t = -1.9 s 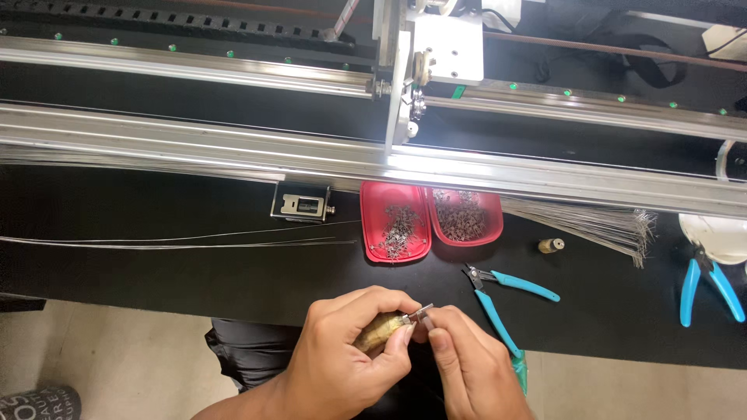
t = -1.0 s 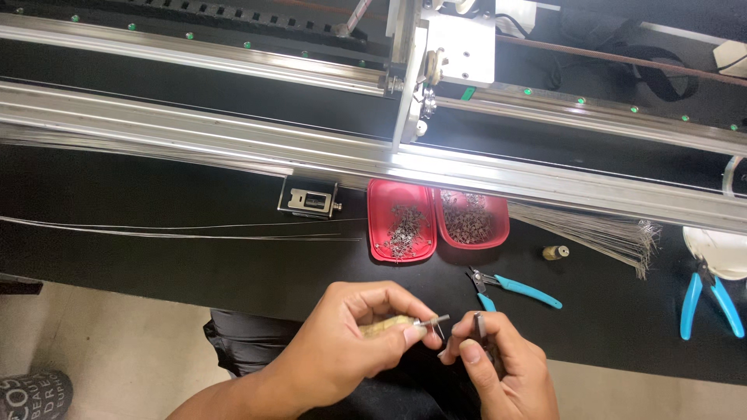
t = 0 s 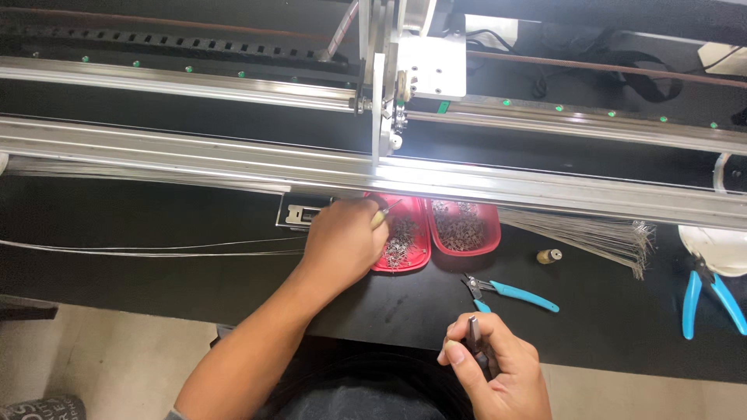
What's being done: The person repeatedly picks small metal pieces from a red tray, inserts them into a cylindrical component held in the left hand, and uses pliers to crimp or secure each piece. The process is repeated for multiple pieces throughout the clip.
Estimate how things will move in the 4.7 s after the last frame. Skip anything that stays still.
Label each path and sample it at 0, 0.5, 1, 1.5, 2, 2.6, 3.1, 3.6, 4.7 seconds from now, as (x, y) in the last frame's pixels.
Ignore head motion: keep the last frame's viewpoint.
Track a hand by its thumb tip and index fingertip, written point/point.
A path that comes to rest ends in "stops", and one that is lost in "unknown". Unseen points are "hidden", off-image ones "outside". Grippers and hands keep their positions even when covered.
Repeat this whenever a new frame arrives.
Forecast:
wooden-handled mandrel tool: (378, 218) (381, 314) (394, 340) (398, 345) (374, 339) (377, 342) (379, 336) (388, 336) (381, 342)
flat-nose pliers: (476, 341) (469, 321) (481, 321) (486, 331) (455, 340) (426, 334) (429, 333) (417, 333) (423, 337)
small wire spring: hidden (425, 312) (440, 312) (443, 327) (415, 320) (416, 321) (413, 317) (411, 319) (418, 330)
left hand: (376, 223)/(362, 236) (424, 319)/(420, 310) (406, 315)/(432, 311) (417, 339)/(438, 328) (392, 337)/(408, 317) (398, 340)/(411, 318) (391, 331)/(399, 312) (393, 334)/(404, 312) (397, 345)/(411, 329)
right hand: (453, 346)/(451, 344) (435, 314)/(431, 312) (448, 314)/(444, 309) (450, 327)/(447, 324) (438, 351)/(430, 318) (434, 341)/(414, 331) (434, 341)/(413, 333) (423, 344)/(409, 333) (430, 343)/(420, 366)

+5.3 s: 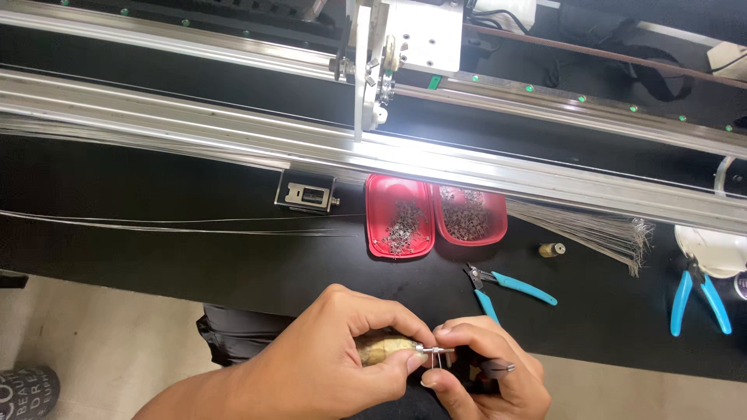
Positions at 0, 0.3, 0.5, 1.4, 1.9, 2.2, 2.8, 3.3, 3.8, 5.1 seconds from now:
wooden-handled mandrel tool: (392, 348) (394, 346) (417, 272) (418, 317) (426, 316) (404, 315) (362, 241) (379, 250) (369, 247) (390, 324)
flat-nose pliers: (488, 369) (492, 365) (533, 348) (477, 352) (497, 320) (533, 313) (591, 302) (596, 307) (549, 328) (482, 324)
small yellowish tape scrap: hidden hidden hidden hidden (455, 306) (479, 300) (514, 291) (546, 284) stops
small wire spring: (435, 355) (438, 352) (450, 268) hidden hidden hidden hidden hidden hidden hidden
left hand: (411, 360)/(438, 354) (415, 352)/(440, 346) (428, 277)/(454, 265) (427, 281)/(432, 302) (422, 273)/(448, 296) (419, 273)/(423, 286) (376, 245)/(381, 231) (379, 257)/(387, 241) (385, 243)/(383, 236) (414, 321)/(431, 305)
right hand: (427, 371)/(447, 335) (430, 367)/(452, 330) (483, 336)/(494, 318) (452, 315)/(448, 311) (477, 303)/(463, 301) (493, 294)/(495, 289) (570, 274)/(569, 271) (562, 271)/(568, 282) (519, 296)/(506, 290) (444, 349)/(466, 287)

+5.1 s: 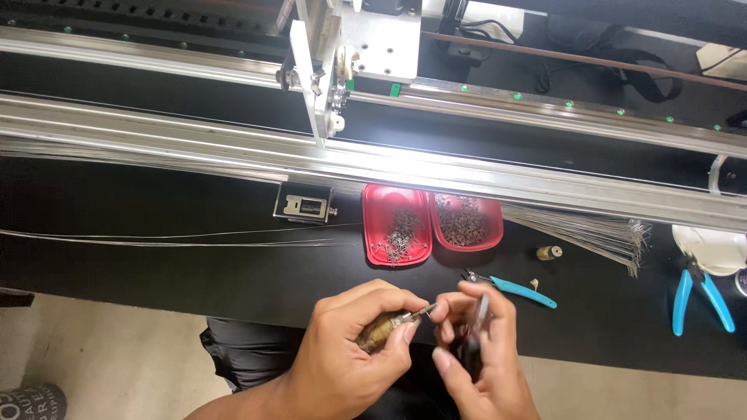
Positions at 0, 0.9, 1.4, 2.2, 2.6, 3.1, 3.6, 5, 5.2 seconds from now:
wooden-handled mandrel tool: (384, 329) (389, 330) (386, 328) (389, 331) (387, 330) (388, 308) (427, 252) (365, 231) (362, 234)
flat-nose pliers: (476, 327) (431, 324) (430, 325) (426, 325) (430, 322) (508, 308) (503, 301) (488, 331) (481, 321)
small wire spring: (425, 312) (422, 311) (420, 308) (422, 314) (423, 311) (414, 289) hidden hidden hidden
left hand: (408, 325)/(424, 309) (401, 329)/(416, 309) (401, 321)/(415, 305) (409, 328)/(420, 313) (406, 328)/(419, 310) (408, 304)/(415, 290) (441, 250)/(458, 206) (373, 239)/(381, 228) (381, 237)/(388, 235)
right hand: (439, 353)/(460, 290) (437, 335)/(419, 318) (433, 333)/(412, 316) (434, 335)/(418, 332) (437, 331)/(416, 327) (470, 325)/(498, 284) (476, 314)/(506, 275) (471, 317)/(458, 306) (467, 317)/(451, 297)

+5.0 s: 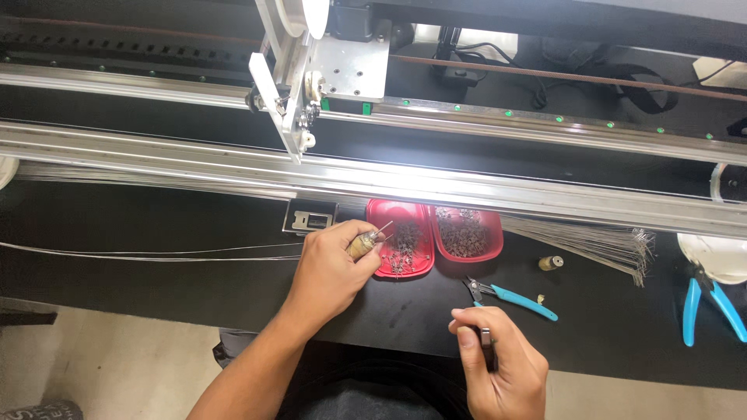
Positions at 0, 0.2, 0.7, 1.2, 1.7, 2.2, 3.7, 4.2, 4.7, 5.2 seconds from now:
wooden-handled mandrel tool: (363, 244) (360, 247) (388, 311) (397, 346) (397, 345) (383, 341) (381, 340) (382, 339) (414, 328) (386, 339)
flat-nose pliers: (486, 342) (479, 332) (488, 332) (498, 340) (495, 349) (449, 337) (423, 337) (438, 333) (429, 335) (424, 337)
small wire spring: hidden hidden (433, 317) (450, 325) (448, 325) (426, 320) (420, 320) stops
left hand: (371, 252)/(379, 241) (379, 249)/(386, 247) (424, 319)/(427, 312) (427, 345)/(448, 322) (428, 347)/(450, 323) (408, 337)/(421, 320) (403, 333)/(418, 322) (404, 337)/(414, 319) (405, 332)/(419, 321) (404, 335)/(416, 314)
right hand: (469, 327)/(456, 318) (465, 328)/(449, 309) (444, 315)/(446, 313) (459, 319)/(453, 317) (459, 323)/(455, 323) (445, 350)/(433, 324) (429, 347)/(413, 327) (444, 344)/(427, 322) (434, 348)/(420, 340) (430, 347)/(413, 328)

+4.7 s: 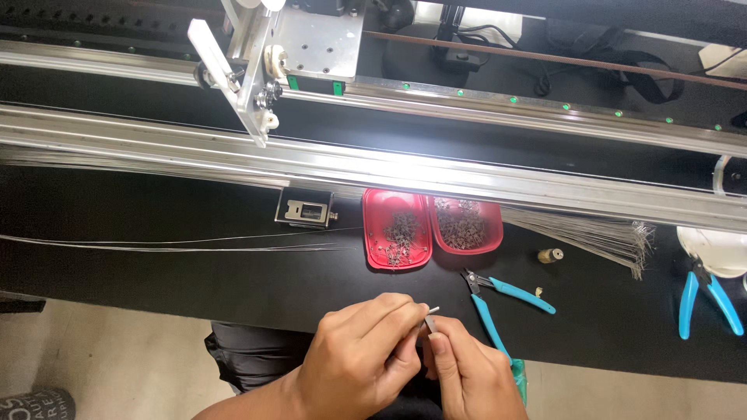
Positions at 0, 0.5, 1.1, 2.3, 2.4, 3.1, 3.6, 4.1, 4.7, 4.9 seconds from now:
wooden-handled mandrel tool: (418, 320) (390, 331) (390, 330) (388, 349) (389, 354) (394, 372) (380, 344) (403, 307) (411, 308) (411, 308)
flat-nose pliers: (432, 327) (428, 328) (430, 325) (509, 334) (514, 315) (505, 310) (509, 310) (458, 332) (446, 324) (446, 323)
blue-handled flush cutters: (487, 291) (487, 291) (487, 291) (487, 291) (487, 291) (482, 289) (490, 290) (446, 327) (440, 320) (441, 320)
small wire spring: (427, 314) (423, 313) (425, 315) (438, 347) (441, 355) (446, 373) (428, 324) (412, 290) (419, 291) (420, 291)
left hand: (409, 324)/(423, 313) (409, 327)/(421, 305) (412, 327)/(426, 315) (417, 351)/(436, 352) (419, 361)/(440, 356) (423, 381)/(443, 376) (407, 337)/(420, 320) (405, 315)/(407, 294) (413, 316)/(415, 296) (415, 317)/(415, 297)
right hand: (437, 339)/(423, 331) (434, 339)/(416, 319) (438, 337)/(422, 337) (470, 328)/(485, 313) (471, 327)/(501, 282) (475, 318)/(501, 277) (486, 313)/(515, 275) (450, 348)/(434, 306) (444, 341)/(429, 299) (443, 341)/(428, 298)

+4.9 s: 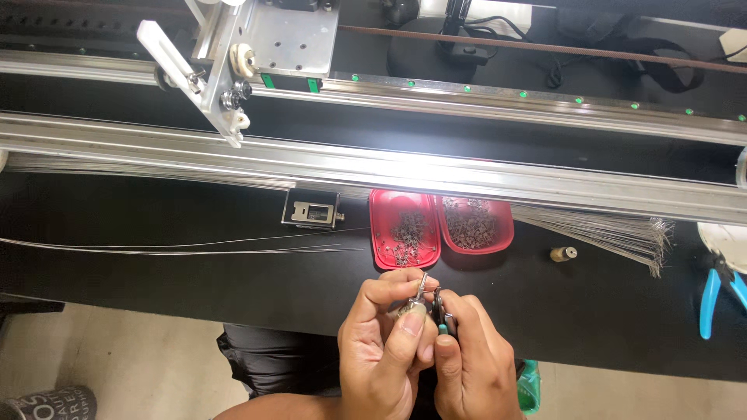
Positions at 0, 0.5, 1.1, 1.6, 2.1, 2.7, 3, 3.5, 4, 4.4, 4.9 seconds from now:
wooden-handled mandrel tool: (414, 307) (416, 307) (427, 276) (433, 262) (393, 244) (383, 289) (395, 317) (395, 332) (390, 327) (391, 328) (406, 315)
flat-nose pliers: (451, 322) (453, 324) (518, 322) (543, 299) (568, 336) (481, 287) (512, 307) (508, 331) (473, 319) (442, 323) (451, 321)
blue-handled flush cutters: (441, 320) (445, 321) (505, 312) (518, 296) stops
small wire spring: hidden hidden hidden hidden hidden hidden hidden (448, 313) (434, 306) (435, 305) (431, 299)
left hand: (418, 316)/(418, 296) (421, 317)/(422, 295) (452, 273)/(459, 263) (419, 269)/(415, 270) (409, 243)/(412, 242) (420, 283)/(419, 296) (424, 325)/(435, 290) (422, 334)/(438, 315) (412, 323)/(430, 308) (413, 325)/(428, 309) (412, 317)/(423, 297)
right hand: (447, 340)/(432, 297) (449, 342)/(433, 300) (511, 326)/(517, 283) (500, 311)/(548, 254) (553, 319)/(538, 287) (437, 285)/(432, 277) (464, 295)/(461, 290) (458, 311)/(448, 309) (454, 346)/(457, 281) (447, 332)/(429, 308) (455, 334)/(435, 312)

